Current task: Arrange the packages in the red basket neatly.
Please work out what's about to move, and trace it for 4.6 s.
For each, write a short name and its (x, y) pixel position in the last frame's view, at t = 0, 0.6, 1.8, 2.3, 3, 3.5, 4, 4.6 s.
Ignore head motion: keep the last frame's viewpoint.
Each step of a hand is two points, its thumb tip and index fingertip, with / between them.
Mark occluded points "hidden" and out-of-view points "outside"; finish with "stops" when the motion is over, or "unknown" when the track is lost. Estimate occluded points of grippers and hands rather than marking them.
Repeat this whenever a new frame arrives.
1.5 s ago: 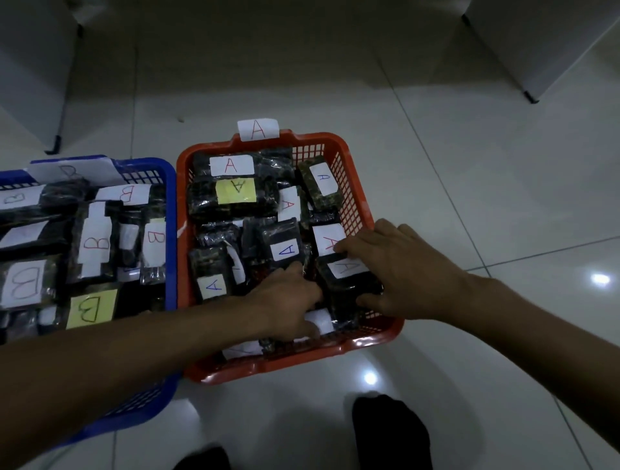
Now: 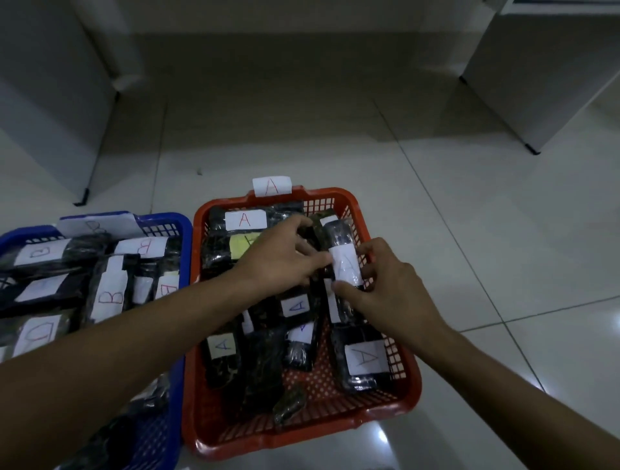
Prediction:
large black box package labeled A: (360, 359) (360, 359) (360, 359) (370, 353) (371, 351) (384, 362) stops
long slim package with white label: (343, 260) (336, 265) (326, 271) (326, 271) (326, 271) (332, 268) (325, 270) (292, 333)
flat dark package labeled A: (262, 368) (262, 368) (265, 331) (303, 285) (292, 283) (313, 307) (260, 259) (304, 263)
black package with blue A on white label: (294, 305) (294, 305) (307, 318) (307, 332) stops
left hand: (333, 255)/(321, 225) (326, 277)/(317, 233) (263, 325)/(260, 310) (289, 288)/(292, 275) (285, 289)/(281, 278) (298, 308)/(301, 299) (258, 250)/(267, 237) (286, 262)/(283, 241)
right hand: (331, 284)/(352, 250) (325, 287)/(339, 241) (307, 357)/(286, 290) (369, 400)/(343, 317) (341, 382)/(340, 328) (326, 275)/(341, 245) (321, 271)/(338, 236) (325, 291)/(317, 250)

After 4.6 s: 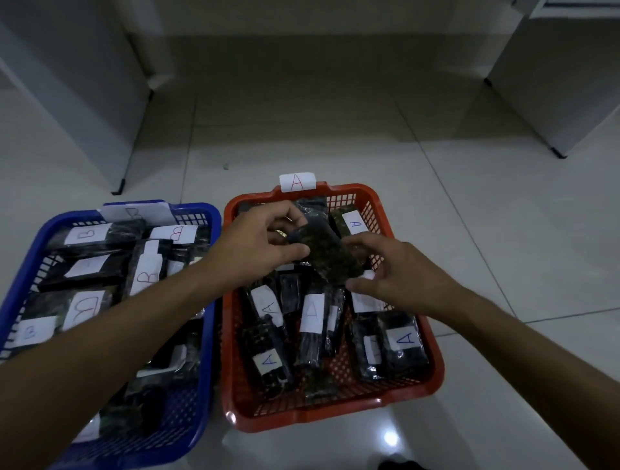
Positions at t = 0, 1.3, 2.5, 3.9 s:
long slim package with white label: (312, 322) (312, 322) (317, 315) (336, 302)
flat dark package labeled A: (327, 252) (362, 265) stops
small package with blue A label: (290, 292) (290, 292) (290, 292) (302, 302)
left hand: (310, 251)/(308, 231) (353, 260)/(350, 214) (295, 273)/(293, 255) (293, 302)/(290, 286)
right hand: (345, 280)/(338, 242) (349, 291)/(352, 265) (302, 313)/(328, 279) (321, 303)/(343, 265)

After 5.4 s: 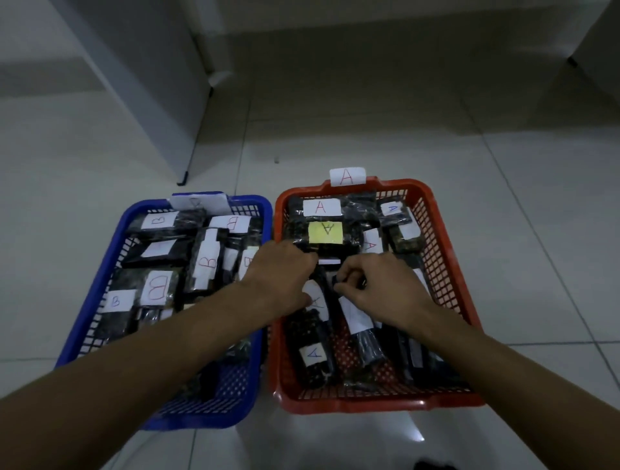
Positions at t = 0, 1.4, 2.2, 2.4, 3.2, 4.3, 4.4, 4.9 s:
long slim package with white label: (357, 319) (362, 321) (303, 302) (288, 289) (309, 265) (313, 291) (314, 290) (312, 298)
black package with small cream A label: (312, 352) (312, 352) (312, 352) (319, 347) (321, 315) (330, 319) stops
black package with blue A on white label: (371, 317) (371, 317) (364, 336) hidden hidden (366, 305) hidden hidden
left hand: (317, 293)/(313, 259) (357, 313)/(377, 296) (291, 307)/(308, 280) (274, 300)/(281, 275) (319, 286)/(306, 255) (320, 314)/(312, 285) (321, 314)/(313, 283) (323, 319)/(306, 299)
right hand: (334, 284)/(337, 281) (398, 280)/(412, 235) (336, 321)/(335, 297) (333, 339)/(311, 286) (331, 323)/(352, 282) (368, 327)/(360, 296) (345, 329)/(353, 297) (343, 334)/(352, 318)

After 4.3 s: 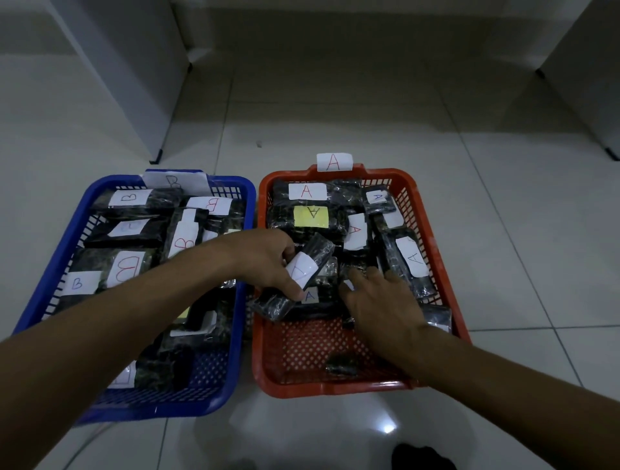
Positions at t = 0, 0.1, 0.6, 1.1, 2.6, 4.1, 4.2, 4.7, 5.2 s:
long slim package with white label: (298, 273) (299, 273) (297, 281) (303, 285) (284, 296) (286, 296) (286, 298) (285, 293) (283, 292)
small package with red A label: (345, 364) (345, 364) (345, 364) (345, 364) (338, 302) (308, 273) (308, 274) (329, 334) (294, 348)
left hand: (305, 296)/(297, 268) (306, 296)/(298, 266) (309, 301)/(290, 283) (300, 296)/(296, 284) (292, 281)/(291, 245) (311, 320)/(300, 242) (305, 329)/(297, 245) (298, 327)/(296, 241) (296, 327)/(300, 252)
right hand: (351, 312)/(343, 281) (328, 313)/(336, 282) (325, 318)/(335, 303) (306, 292)/(313, 285) (338, 268)/(335, 271) (328, 313)/(327, 272) (314, 288)/(319, 262) (326, 333)/(335, 313) (307, 347)/(311, 343)

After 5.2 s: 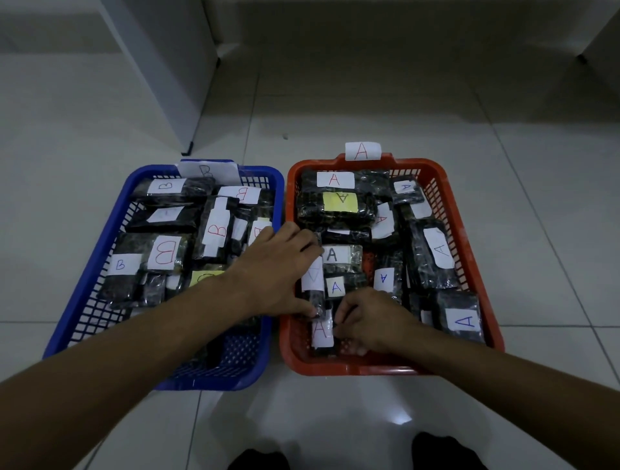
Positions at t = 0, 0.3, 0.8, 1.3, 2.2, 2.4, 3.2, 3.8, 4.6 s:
black package with blue A on white label: (387, 278) (387, 278) (391, 268) (377, 250) (386, 274) (393, 275) (388, 278) (379, 281) (382, 277)
left hand: (324, 311)/(329, 239) (342, 300)/(348, 243) (344, 285)/(346, 255) (334, 280)/(341, 245) (348, 315)/(357, 265) (353, 317)/(347, 293) (349, 298)/(343, 271) (347, 300)/(348, 270) (366, 305)/(353, 264)
right hand: (334, 332)/(338, 328) (368, 321)/(354, 305) (385, 296)/(374, 278) (376, 281)/(372, 260) (399, 310)/(386, 301) (392, 317)/(376, 306) (394, 323)/(394, 280) (372, 312)/(379, 264) (387, 312)/(404, 250)

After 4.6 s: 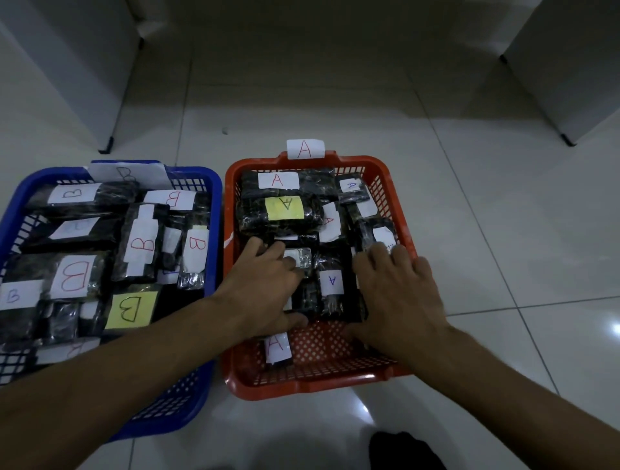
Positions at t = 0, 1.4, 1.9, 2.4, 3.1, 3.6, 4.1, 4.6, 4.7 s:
long slim package with white label: hidden (259, 294) hidden hidden (250, 287) (253, 277) (262, 268) (295, 285) (288, 280)
black package with blue A on white label: (330, 285) (333, 261) (329, 267) (316, 267) hidden hidden hidden hidden hidden
small package with red A label: (277, 349) (277, 349) (277, 349) (277, 349) (301, 296) (284, 254) (286, 259) stops
left hand: (316, 315)/(302, 271) (318, 304)/(308, 264) (308, 305)/(298, 278) (292, 303)/(286, 255) (256, 335)/(256, 250) (264, 328)/(277, 283) (231, 238)/(254, 239) (273, 294)/(276, 279) (271, 303)/(275, 282)
right hand: (337, 321)/(351, 255) (331, 279)/(329, 243) (326, 285)/(321, 246) (319, 308)/(311, 279) (294, 315)/(286, 281) (294, 263)/(289, 251) (283, 280)/(263, 255) (309, 309)/(311, 282) (301, 307)/(301, 279)

